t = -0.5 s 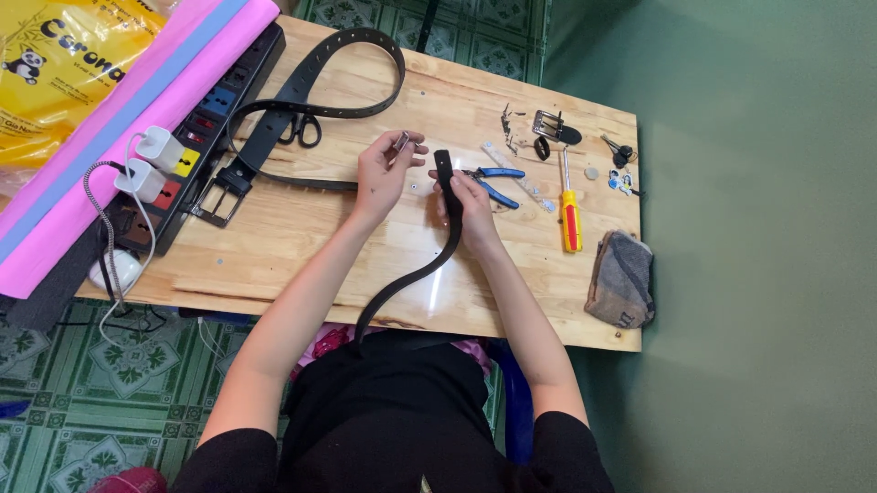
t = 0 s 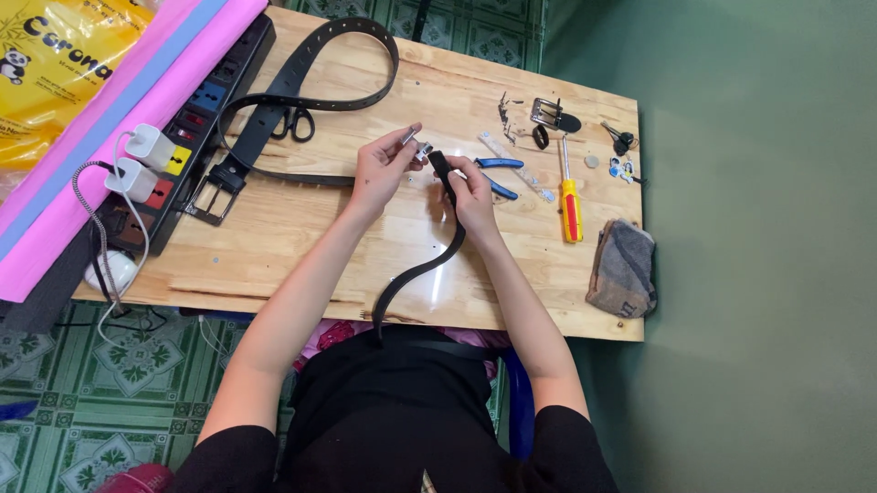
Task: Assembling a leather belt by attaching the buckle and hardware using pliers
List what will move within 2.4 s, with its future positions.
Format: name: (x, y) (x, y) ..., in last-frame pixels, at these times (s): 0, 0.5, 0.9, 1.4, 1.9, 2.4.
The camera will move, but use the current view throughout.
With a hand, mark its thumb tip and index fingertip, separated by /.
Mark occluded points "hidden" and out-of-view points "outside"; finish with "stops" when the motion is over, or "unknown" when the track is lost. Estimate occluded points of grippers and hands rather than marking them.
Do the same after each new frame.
right hand: (452, 172)/(440, 159) (435, 176)/(433, 170) (435, 175)/(436, 167) (440, 170)/(457, 180) (434, 175)/(438, 167) (434, 174)/(437, 166)

